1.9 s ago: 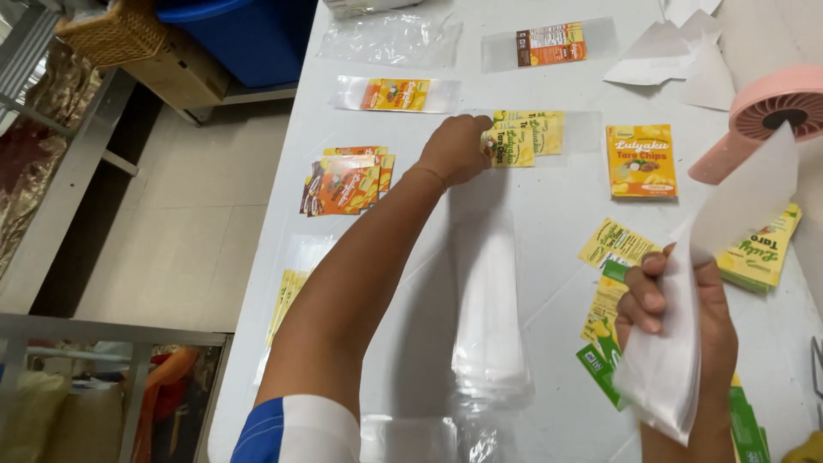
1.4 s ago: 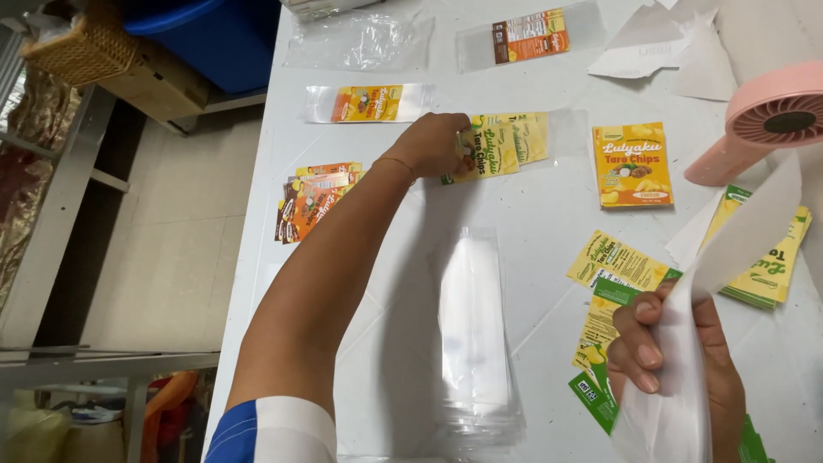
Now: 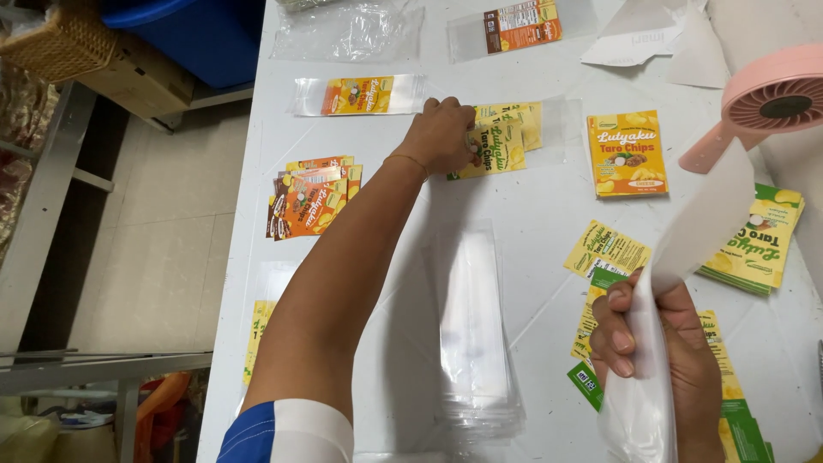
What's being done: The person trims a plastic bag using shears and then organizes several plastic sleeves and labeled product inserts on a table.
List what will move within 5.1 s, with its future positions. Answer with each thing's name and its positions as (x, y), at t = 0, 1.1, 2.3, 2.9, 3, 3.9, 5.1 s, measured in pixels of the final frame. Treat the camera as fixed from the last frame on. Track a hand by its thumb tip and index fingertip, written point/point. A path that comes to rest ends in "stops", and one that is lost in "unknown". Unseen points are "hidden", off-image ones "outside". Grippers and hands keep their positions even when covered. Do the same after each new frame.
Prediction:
small bunch of clear sleeves: (658, 296) (649, 293) (645, 294) (567, 285) (525, 298) (228, 386) (428, 321)
left hand: (475, 156)/(468, 133) (470, 154)/(490, 102) (470, 148)/(473, 106) (501, 324)/(505, 314) (469, 335)/(470, 326) outside/(163, 461) outside/(330, 447)
right hand: (632, 315)/(632, 283) (633, 310)/(622, 285) (620, 304)/(619, 290) (554, 290)/(565, 286) (520, 306)/(530, 293) (430, 329)/(440, 321) (423, 378)/(418, 357)

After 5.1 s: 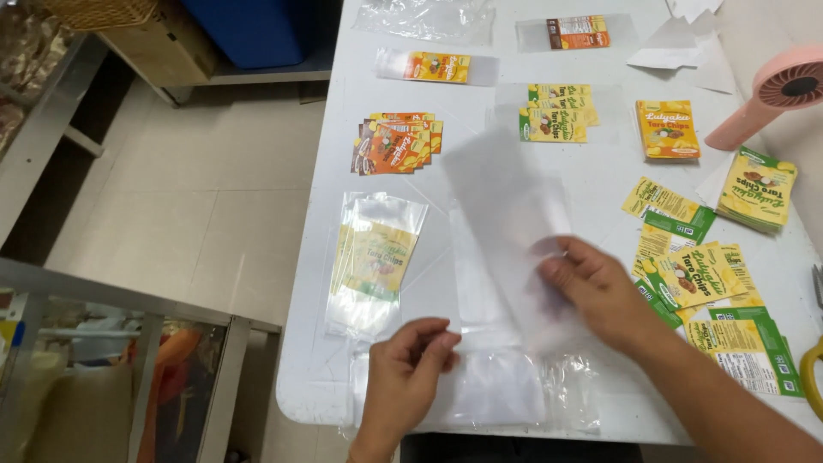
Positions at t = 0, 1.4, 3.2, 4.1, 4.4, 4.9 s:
small bunch of clear sleeves: (521, 242) (477, 262) (477, 262) (477, 262) (477, 262) (495, 250)
stack of clear plastic sleeves: (495, 264) (495, 264) (495, 264) (495, 264) (495, 264) (532, 257)
wrapped pack of clear sleeves: (473, 388) (473, 388) (392, 74) (404, 87) stops
left hand: (452, 339)/(452, 327) (450, 344)/(446, 336) (447, 372)/(436, 384) (405, 318)/(344, 284) (402, 307)/(351, 289) (512, 301)/(469, 245)

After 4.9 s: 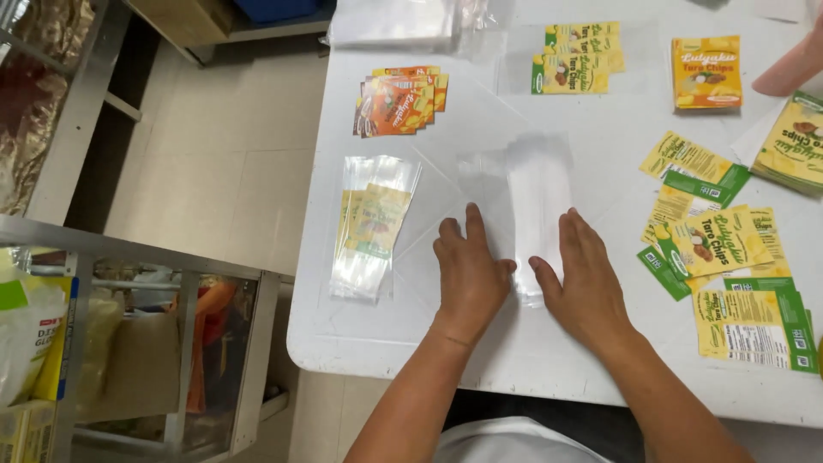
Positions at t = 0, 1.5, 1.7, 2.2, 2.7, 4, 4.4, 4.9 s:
stack of clear plastic sleeves: (540, 219) (486, 234) (483, 223) (467, 223) stops
single clear plastic sleeve: hidden hidden (551, 288) (576, 282) (566, 281) stops
yellow-green taro chips sticker: (710, 242) (710, 242) (710, 242) (710, 242) (710, 242) (735, 241) (620, 337) (544, 318)
left hand: (507, 265)/(466, 209) (465, 263)/(448, 222) (530, 290)/(515, 252) (516, 298)/(519, 278) (559, 329)/(558, 300) (578, 349)/(575, 332) (584, 315)/(590, 308) (546, 304)/(532, 291)
right hand: (536, 257)/(565, 221) (536, 263)/(534, 237) (568, 292)/(578, 257) (592, 313)/(612, 277) (625, 291)/(633, 272) (729, 249)/(782, 226) (643, 299)/(638, 289) (594, 326)/(585, 290)

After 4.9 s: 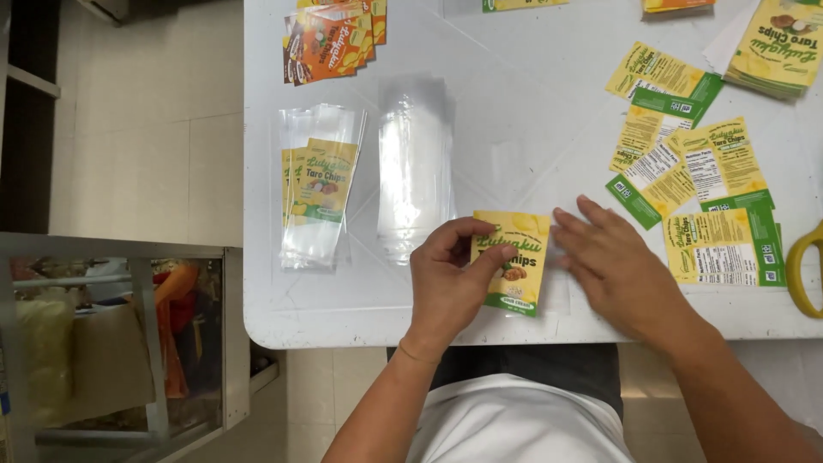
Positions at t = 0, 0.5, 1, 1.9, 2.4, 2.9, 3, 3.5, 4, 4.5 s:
yellow-green taro chips sticker: (509, 262) (533, 289) (532, 286) (530, 267) (527, 258) (524, 255) (523, 252) (525, 246) (543, 224) (538, 222)
left hand: (510, 248)/(495, 235) (560, 265)/(534, 269) (566, 273)/(532, 269) (560, 254)/(526, 256) (558, 243)/(523, 251) (559, 238)/(525, 250) (560, 236)/(524, 248) (563, 234)/(524, 244) (560, 237)/(543, 222) (562, 256)/(567, 255)
right hand: (564, 265)/(554, 227) (584, 280)/(588, 259) (581, 282)/(599, 258) (578, 268)/(599, 250) (574, 258)/(596, 241) (574, 253)/(605, 234) (573, 251)/(604, 232) (578, 250)/(622, 225) (598, 248)/(649, 229) (587, 254)/(620, 238)

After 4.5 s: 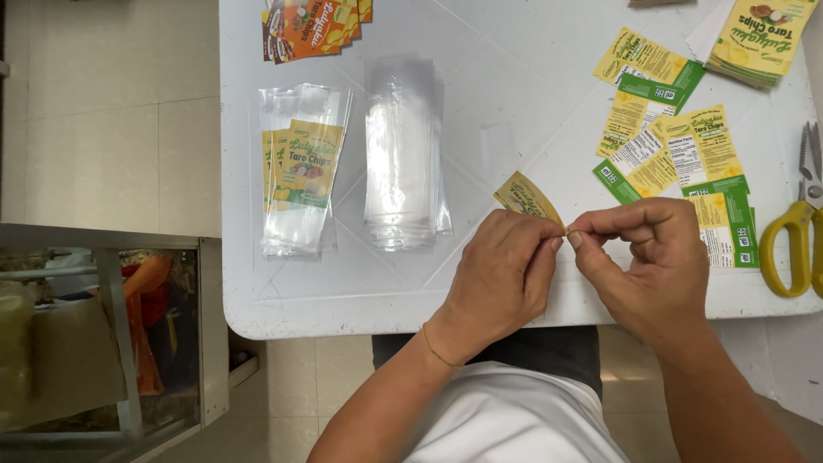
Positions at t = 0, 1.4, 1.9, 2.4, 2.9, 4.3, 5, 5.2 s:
left hand: (553, 240)/(558, 239) (547, 243)/(543, 253) (554, 248)/(553, 254) (558, 250)/(557, 254) (554, 256)/(556, 260) (510, 206)/(487, 165) (509, 219)/(505, 215) (509, 220)/(500, 213)
right hand: (575, 238)/(608, 222) (572, 249)/(593, 233) (577, 256)/(625, 236) (578, 259)/(631, 238) (581, 261)/(637, 238) (529, 214)/(539, 216) (541, 212)/(552, 210) (540, 212)/(552, 210)

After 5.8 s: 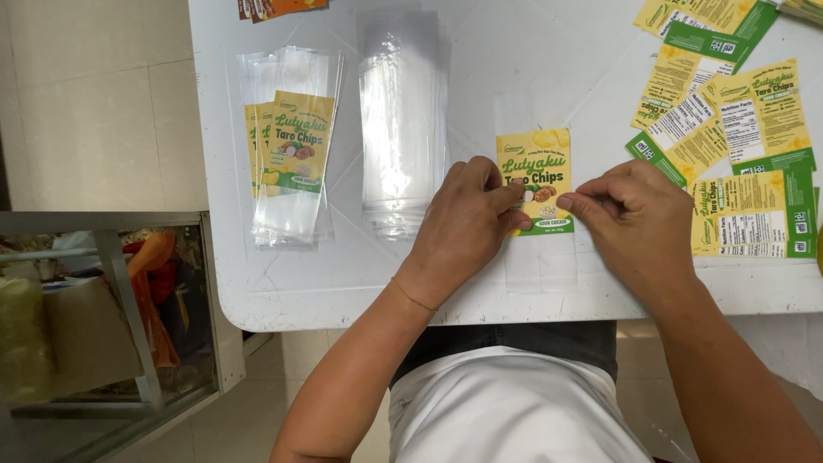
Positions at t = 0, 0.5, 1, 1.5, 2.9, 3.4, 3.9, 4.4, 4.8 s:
yellow-green taro chips sticker: (535, 181) (534, 182) (535, 183) (534, 182) (537, 187) (541, 169) (537, 188) (537, 199) (537, 199)
white sticker backing paper: hidden hidden hidden hidden hidden (516, 158) (488, 331) (422, 114) outside
left hand: (526, 212)/(517, 198) (524, 211)/(524, 184) (521, 215)/(521, 189) (521, 215)/(527, 179) (520, 216)/(529, 186) (527, 177)/(485, 115) (454, 337)/(437, 280) (398, 131)/(383, 113) (426, 63)/(396, 3)
right hand: (561, 195)/(578, 195) (560, 196)/(577, 198) (560, 196)/(577, 196) (560, 196)/(577, 198) (570, 115)/(585, 114) (552, 157)/(539, 145) (506, 224)/(539, 148) (505, 251)/(511, 210) (497, 343)/(520, 256)

